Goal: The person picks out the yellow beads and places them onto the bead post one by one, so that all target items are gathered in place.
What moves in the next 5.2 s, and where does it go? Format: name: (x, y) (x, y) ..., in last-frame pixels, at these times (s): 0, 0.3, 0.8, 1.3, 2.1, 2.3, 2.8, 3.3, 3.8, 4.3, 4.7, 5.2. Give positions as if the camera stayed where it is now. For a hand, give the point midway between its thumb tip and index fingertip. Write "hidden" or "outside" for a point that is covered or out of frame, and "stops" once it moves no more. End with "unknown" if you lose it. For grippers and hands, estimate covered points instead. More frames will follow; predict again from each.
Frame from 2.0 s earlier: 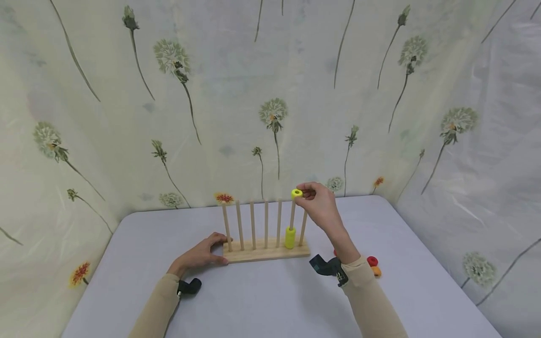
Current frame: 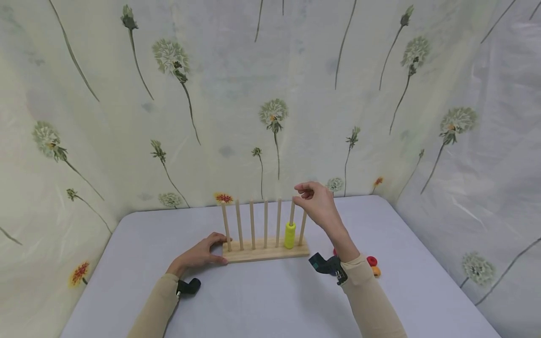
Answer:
right hand: (304, 193) (304, 193) (306, 194) (309, 198) (319, 221) (324, 226) (345, 232) (355, 237) (357, 244) (354, 248) stops

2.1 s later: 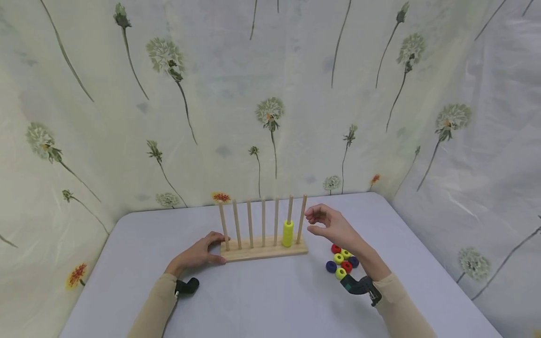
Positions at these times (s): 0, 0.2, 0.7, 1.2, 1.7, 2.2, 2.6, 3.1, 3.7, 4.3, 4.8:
yellow bead: (347, 253) (347, 253) (347, 253) (347, 253) (347, 253) (346, 253) (346, 253) (346, 251) (346, 250) (350, 243) (350, 241)
right hand: (316, 220) (322, 225) (342, 231) (352, 235) (355, 242) (351, 246) (351, 249) (351, 249) (351, 247) (355, 241) (355, 237)

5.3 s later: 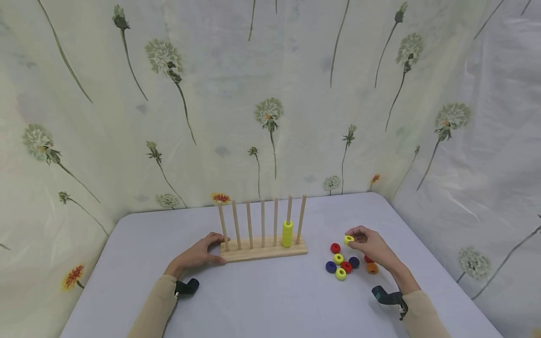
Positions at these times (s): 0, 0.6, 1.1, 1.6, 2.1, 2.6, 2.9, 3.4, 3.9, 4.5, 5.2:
yellow bead: (349, 239) (340, 240) (328, 246) (316, 251) (310, 250) (308, 240) (309, 228) (306, 213) (300, 199) (296, 195) (292, 193)
right hand: (354, 236) (346, 237) (335, 243) (323, 248) (317, 248) (316, 237) (316, 226) (314, 211) (308, 198) (305, 194) (300, 192)

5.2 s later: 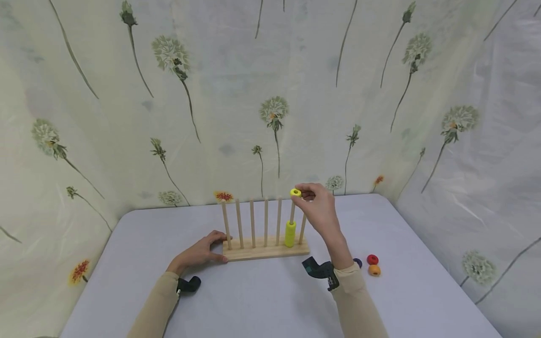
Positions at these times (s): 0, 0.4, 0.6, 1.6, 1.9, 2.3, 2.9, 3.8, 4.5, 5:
yellow bead: (296, 192) (295, 191) (295, 191) (291, 219) stops
right hand: (304, 192) (303, 191) (303, 191) (303, 189) (303, 189) (304, 190) (302, 206) (314, 235) (341, 247) (349, 251)

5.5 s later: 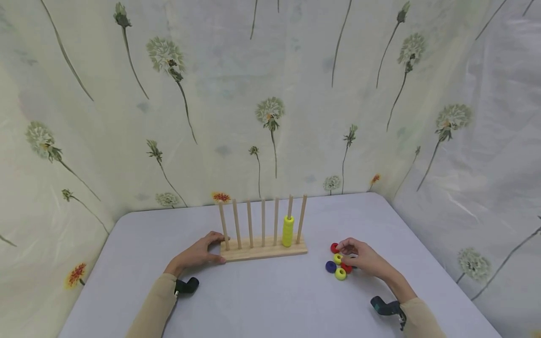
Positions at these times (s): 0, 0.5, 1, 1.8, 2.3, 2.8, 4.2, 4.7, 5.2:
yellow bead: (338, 258) (338, 257) (338, 256) (341, 244) (333, 242) (319, 245) (309, 226) (306, 218) (302, 205)
right hand: (347, 251) (344, 253) (344, 253) (347, 240) (340, 239) (326, 243) (316, 225) (314, 216) (310, 204)

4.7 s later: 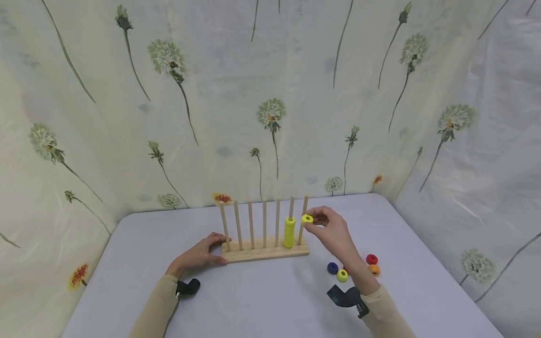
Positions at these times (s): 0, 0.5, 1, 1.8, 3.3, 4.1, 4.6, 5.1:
yellow bead: (307, 219) (303, 206) (300, 199) (296, 195) (293, 193) (290, 217) stops
right hand: (315, 218) (311, 205) (307, 198) (304, 194) (300, 194) (299, 193) (302, 195) (314, 213)

